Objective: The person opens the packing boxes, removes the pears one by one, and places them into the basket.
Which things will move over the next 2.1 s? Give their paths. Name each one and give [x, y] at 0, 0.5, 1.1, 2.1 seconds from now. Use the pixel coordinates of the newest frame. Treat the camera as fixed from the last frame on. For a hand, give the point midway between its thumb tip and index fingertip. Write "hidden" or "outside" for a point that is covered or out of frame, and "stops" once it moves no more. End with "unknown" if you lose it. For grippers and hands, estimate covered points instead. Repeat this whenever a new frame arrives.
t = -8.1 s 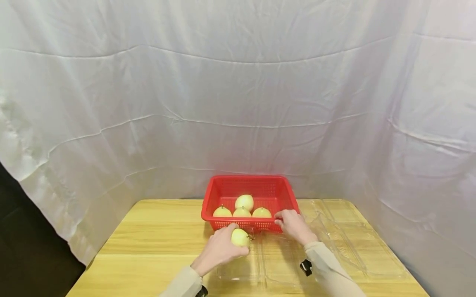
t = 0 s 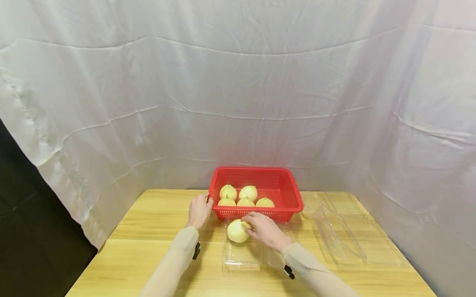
right hand: [244, 225] [239, 230] [236, 236] [241, 233]

